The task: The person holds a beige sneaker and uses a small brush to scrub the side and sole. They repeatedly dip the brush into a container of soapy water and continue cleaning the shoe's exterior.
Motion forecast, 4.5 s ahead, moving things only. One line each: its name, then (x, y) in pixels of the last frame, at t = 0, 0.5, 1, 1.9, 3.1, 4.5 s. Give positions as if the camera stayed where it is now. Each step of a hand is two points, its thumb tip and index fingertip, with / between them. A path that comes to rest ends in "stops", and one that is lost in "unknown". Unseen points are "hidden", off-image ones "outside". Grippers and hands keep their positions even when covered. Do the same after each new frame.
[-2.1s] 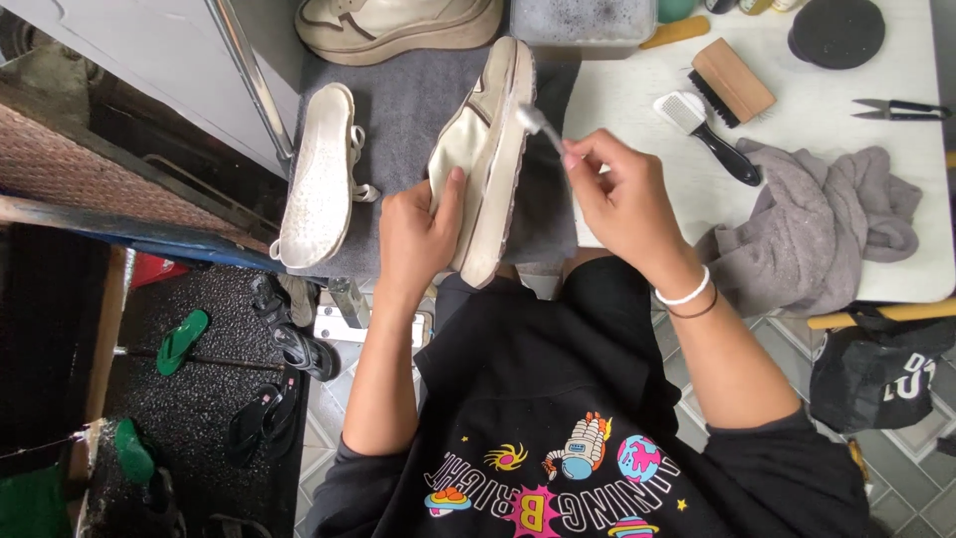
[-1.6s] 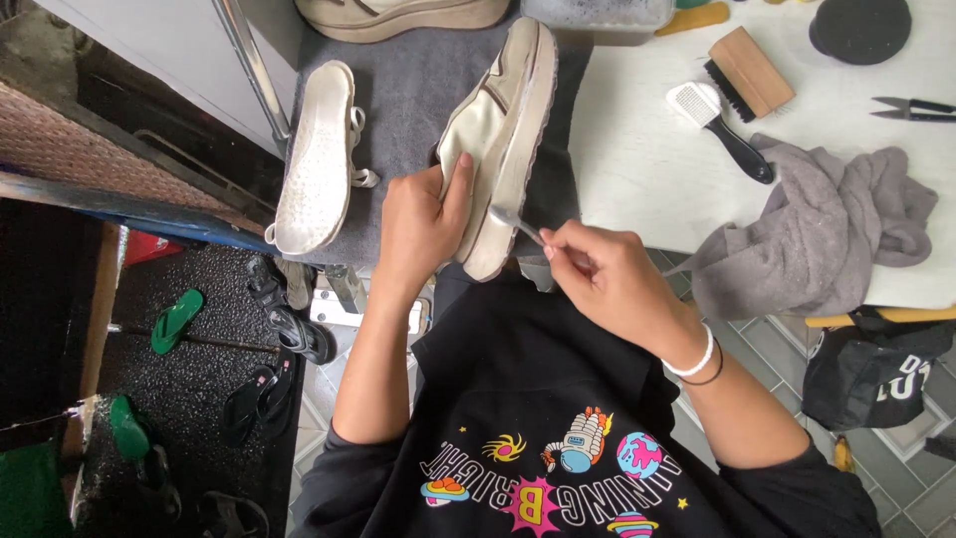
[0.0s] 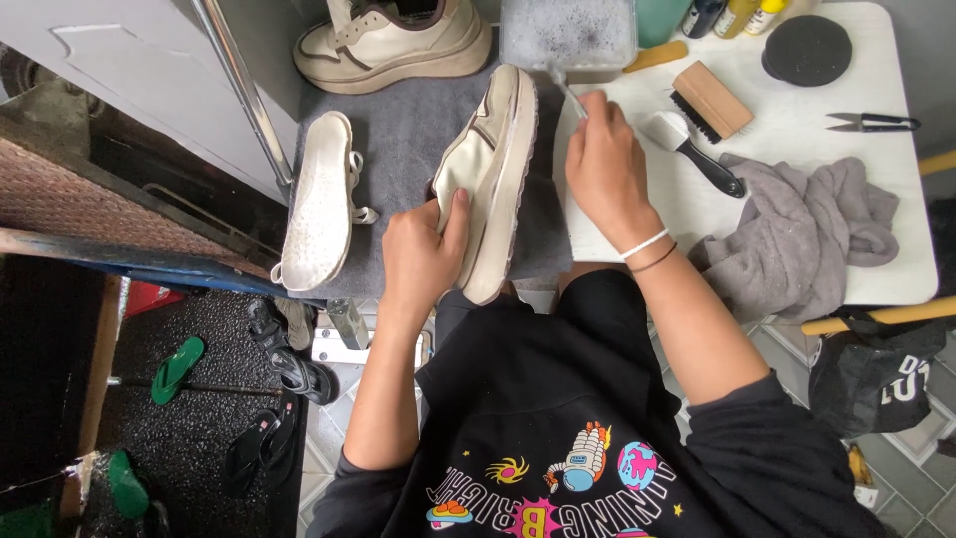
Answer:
small toothbrush with white bristles: (572, 97) (566, 109) (546, 74) (538, 83) (566, 93) (555, 193)
left hand: (463, 197)/(429, 248) (453, 194)/(444, 252) (450, 194)/(442, 251) (454, 197)/(421, 248) (469, 196)/(444, 247) (455, 193)/(454, 251)
right hand: (586, 124)/(580, 113) (579, 152)/(579, 123) (560, 101)/(553, 96) (551, 118)/(546, 112) (589, 106)/(596, 114) (582, 198)/(578, 208)

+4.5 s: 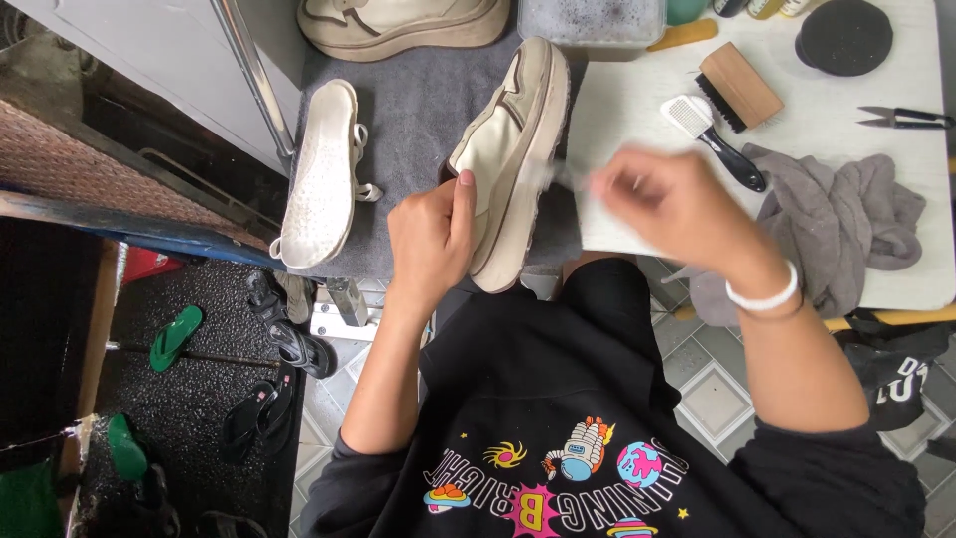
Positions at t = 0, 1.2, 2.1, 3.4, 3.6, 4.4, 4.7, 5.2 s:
beige sneaker: (509, 161) (495, 156) (499, 160) (478, 158) (470, 162) stops
small toothbrush with white bristles: (569, 178) (531, 261) (667, 87) (555, 134) (533, 178) (514, 263) (503, 279) (515, 221)
left hand: (463, 173)/(459, 234) (437, 176)/(446, 234) (457, 179)/(434, 231) (436, 185)/(432, 231) (428, 183)/(432, 231) stops
right hand: (598, 184)/(593, 195) (555, 275)/(563, 289) (688, 135)/(676, 122) (578, 160)/(571, 165) (550, 200)/(547, 206) (530, 288)/(524, 283) (516, 293)/(513, 285) (523, 245)/(521, 245)

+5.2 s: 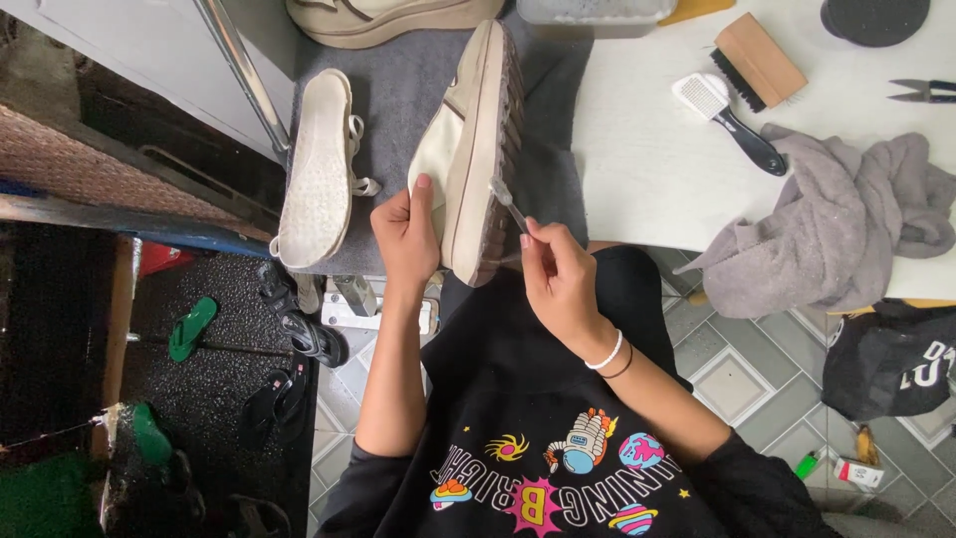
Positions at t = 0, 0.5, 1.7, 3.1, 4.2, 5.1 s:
small toothbrush with white bristles: (517, 215) (515, 222) (508, 218) (529, 71) (527, 120) (524, 154)
right hand: (526, 240)/(524, 239) (525, 249)/(523, 250) (517, 255)/(510, 252) (544, 106)/(541, 99) (533, 162)/(531, 158) (527, 191)/(520, 187)

